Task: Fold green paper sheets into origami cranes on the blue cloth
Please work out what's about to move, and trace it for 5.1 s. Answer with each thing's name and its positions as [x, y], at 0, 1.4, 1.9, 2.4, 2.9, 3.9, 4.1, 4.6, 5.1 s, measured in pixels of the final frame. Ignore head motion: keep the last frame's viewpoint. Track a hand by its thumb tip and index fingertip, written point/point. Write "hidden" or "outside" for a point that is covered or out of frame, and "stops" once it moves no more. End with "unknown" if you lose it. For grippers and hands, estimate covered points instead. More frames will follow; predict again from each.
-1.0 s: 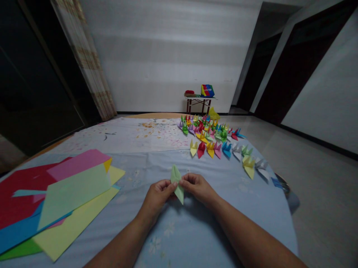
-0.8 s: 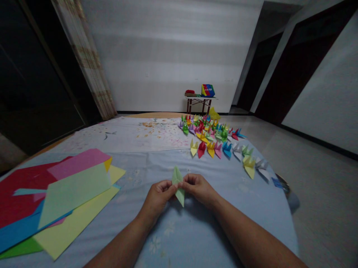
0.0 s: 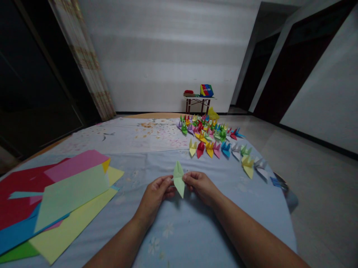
left hand: [174, 179]/[176, 177] [178, 185]/[177, 177] [179, 186]/[178, 180] [178, 186]/[177, 180] [174, 183]/[177, 177] [178, 184]/[178, 177] [178, 183]/[179, 177] [180, 184]/[178, 184] [182, 185]/[179, 183]
right hand: [183, 177]/[183, 182] [181, 181]/[180, 175] [182, 182]/[181, 175] [181, 181]/[180, 177] [181, 190]/[175, 189] [179, 183]/[181, 183] stops

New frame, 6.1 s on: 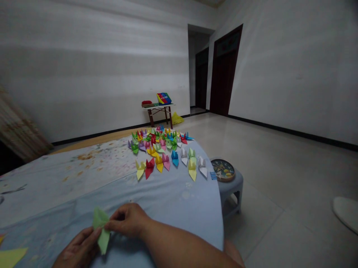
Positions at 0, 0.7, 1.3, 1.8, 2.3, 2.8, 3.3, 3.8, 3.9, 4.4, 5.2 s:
light green origami crane: [102, 229] [98, 238] [98, 238] [98, 240] [101, 234] [100, 233] [95, 239] [97, 242] [98, 242] [102, 239] [99, 247]
left hand: [106, 239]/[102, 229] [95, 235]/[103, 235] [92, 241]/[99, 239] [91, 243]/[102, 238] [97, 234]/[106, 229] [97, 234]/[105, 230] [85, 243]/[98, 238] [91, 242]/[102, 239] [95, 241]/[103, 239] [101, 240]/[106, 235] [100, 239]/[111, 229]
right hand: [105, 230]/[107, 228] [105, 230]/[112, 231] [97, 235]/[111, 233] [101, 236]/[112, 236] [108, 229]/[113, 231] [108, 228]/[112, 231] [97, 234]/[111, 234] [96, 237]/[107, 234] [97, 236]/[108, 234] [106, 221]/[112, 225] [105, 225]/[108, 229]

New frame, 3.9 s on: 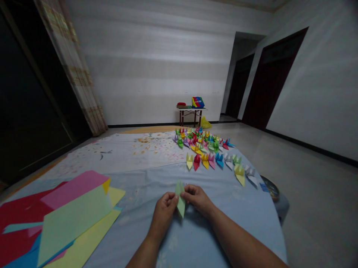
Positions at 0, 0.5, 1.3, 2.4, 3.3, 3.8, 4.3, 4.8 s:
light green origami crane: [180, 199] [182, 198] [182, 202] [184, 208] [183, 208] [182, 208] stops
left hand: [180, 197]/[180, 199] [183, 198]/[181, 197] [184, 197]/[186, 194] [185, 198]/[187, 201] [185, 198]/[186, 204] [185, 197]/[185, 198] [185, 197]/[185, 197] [184, 196]/[185, 193]
right hand: [182, 194]/[183, 196] [185, 186]/[185, 191] [186, 188]/[185, 193] [187, 189]/[185, 192] [187, 192]/[183, 187] [185, 192]/[183, 188] [186, 193]/[186, 192] [186, 196]/[185, 195]

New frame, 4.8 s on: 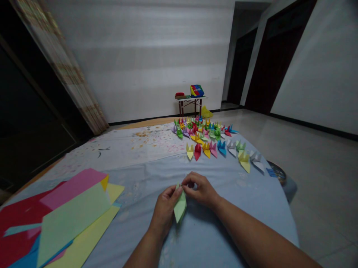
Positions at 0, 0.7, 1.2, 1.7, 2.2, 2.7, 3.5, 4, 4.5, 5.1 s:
left hand: [183, 189]/[184, 185] [183, 190]/[183, 187] [183, 190]/[183, 187] [182, 190]/[184, 186] [182, 190]/[183, 188] [181, 189]/[181, 187] [182, 190]/[182, 188] [178, 189]/[177, 188] [178, 188]/[177, 190] [178, 188]/[179, 186]

